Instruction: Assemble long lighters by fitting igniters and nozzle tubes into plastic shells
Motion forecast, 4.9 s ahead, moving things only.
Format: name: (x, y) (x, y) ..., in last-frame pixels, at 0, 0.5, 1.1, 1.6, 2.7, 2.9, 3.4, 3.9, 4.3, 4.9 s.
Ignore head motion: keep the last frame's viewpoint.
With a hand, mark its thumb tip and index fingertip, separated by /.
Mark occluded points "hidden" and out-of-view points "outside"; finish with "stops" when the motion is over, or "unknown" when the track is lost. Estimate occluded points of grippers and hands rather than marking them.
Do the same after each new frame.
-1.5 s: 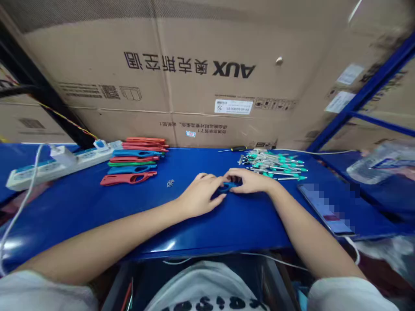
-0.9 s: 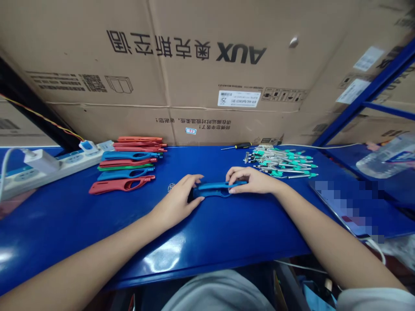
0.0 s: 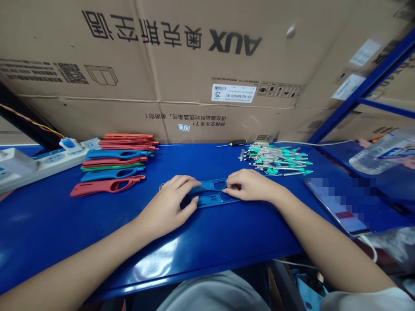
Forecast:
green-tipped metal nozzle tube with wired igniter: hidden hidden hidden hidden (230, 182) (230, 185) (233, 196) (236, 197) (235, 200) (234, 200)
left hand: (197, 198)/(204, 188) (202, 207)/(203, 198) (205, 207)/(205, 199) (197, 206)/(201, 199) (201, 200)/(209, 192) (203, 205)/(212, 198) (203, 197)/(207, 193) (203, 198)/(208, 195) stops
right hand: (226, 191)/(237, 194) (269, 153)/(268, 151) (281, 167)/(275, 164) (271, 152)/(268, 149) (228, 187)/(229, 184) (229, 190)/(225, 189) (235, 198)/(234, 198) (238, 199)/(236, 199) (238, 200)/(237, 204) (237, 198)/(242, 205)

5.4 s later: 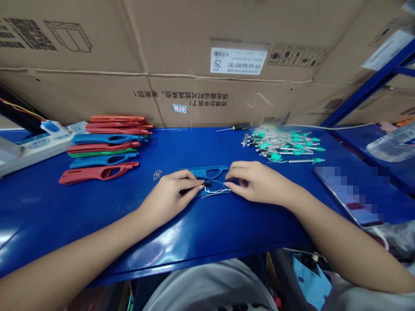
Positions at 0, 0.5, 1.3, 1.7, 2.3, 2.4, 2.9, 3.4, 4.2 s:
left hand: (203, 186)/(208, 184) (202, 187)/(209, 186) (201, 197)/(206, 182) (201, 198)/(208, 186) (195, 199)/(205, 187) (196, 197)/(206, 185) (194, 197)/(206, 187) (197, 197)/(206, 189) (198, 197)/(204, 191)
right hand: (228, 184)/(226, 185) (209, 187)/(210, 187) (213, 185)/(215, 186) (214, 185)/(217, 188) (217, 186)/(214, 188) (216, 186)/(215, 189) (228, 170)/(228, 171) (230, 189)/(239, 189) (225, 187)/(238, 186)

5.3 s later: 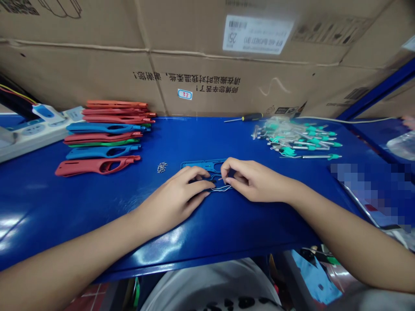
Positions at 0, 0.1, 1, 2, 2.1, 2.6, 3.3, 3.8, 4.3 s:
right hand: (228, 182)/(225, 181) (230, 181)/(225, 180) (227, 186)/(226, 188) (231, 190)/(227, 188) (230, 188)/(227, 186) (229, 189)/(229, 184) (223, 184)/(223, 184) (222, 182)/(222, 184) (221, 181)/(224, 182)

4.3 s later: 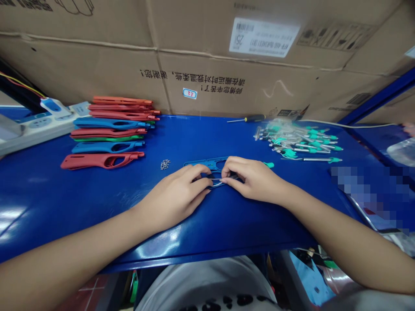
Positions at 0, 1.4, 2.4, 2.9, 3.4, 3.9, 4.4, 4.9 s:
green-tipped metal nozzle tube with wired igniter: (235, 176) (230, 183) (234, 185) (245, 181) stops

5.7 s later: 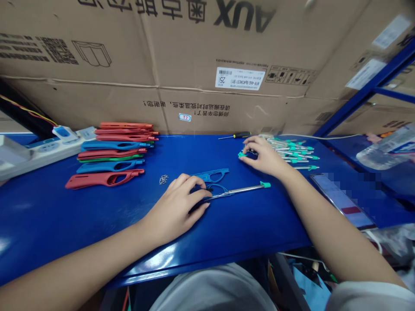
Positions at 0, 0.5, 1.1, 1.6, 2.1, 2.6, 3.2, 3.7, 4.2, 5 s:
blue plastic lighter shell half: (212, 191) (212, 191) (207, 193) (205, 194) (203, 195) (202, 195) (206, 193) (209, 193) (210, 193) (213, 191)
green-tipped metal nozzle tube with wired igniter: (239, 190) (239, 190) (231, 189) (229, 189) (229, 189) (228, 189) (230, 189) (231, 188) (231, 189) (236, 186)
small green plastic trigger: (241, 155) (235, 169) (216, 191) (212, 191) (210, 192) (210, 192) (211, 191) stops
left hand: (206, 202)/(213, 198) (205, 200)/(209, 198) (205, 200)/(206, 191) (205, 201)/(206, 191) (205, 202)/(206, 191) (205, 202)/(205, 192) (205, 202)/(209, 187) (201, 203)/(214, 192) (202, 201)/(216, 189) (202, 202)/(215, 188)
right hand: (242, 157)/(245, 155) (237, 173)/(242, 173) (223, 192)/(223, 195) (220, 193)/(220, 196) (219, 195)/(217, 198) (220, 194)/(218, 199) (225, 186)/(217, 184) (229, 190)/(225, 191) (230, 191)/(235, 192) (266, 142)/(263, 140)

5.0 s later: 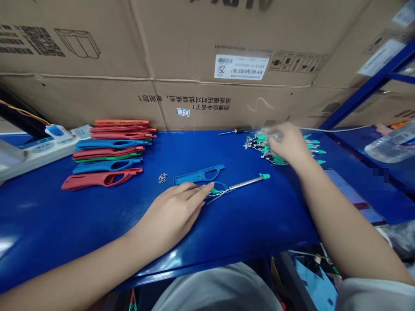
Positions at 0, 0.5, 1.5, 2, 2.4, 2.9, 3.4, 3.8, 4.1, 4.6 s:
clear plastic lighter gas tank: hidden hidden hidden hidden (270, 134) (209, 190) (211, 193) stops
left hand: (203, 202)/(216, 187) (200, 207)/(213, 187) (204, 207)/(217, 190) (203, 206)/(217, 189) (204, 205)/(216, 186) (210, 197)/(212, 174) (215, 200)/(221, 198) stops
right hand: (269, 137)/(266, 134) (273, 140)/(271, 139) (272, 144)/(269, 139) (273, 143)/(271, 141) (267, 138)/(266, 137) (218, 190)/(212, 187) (223, 191)/(211, 191) (224, 190)/(213, 189) stops

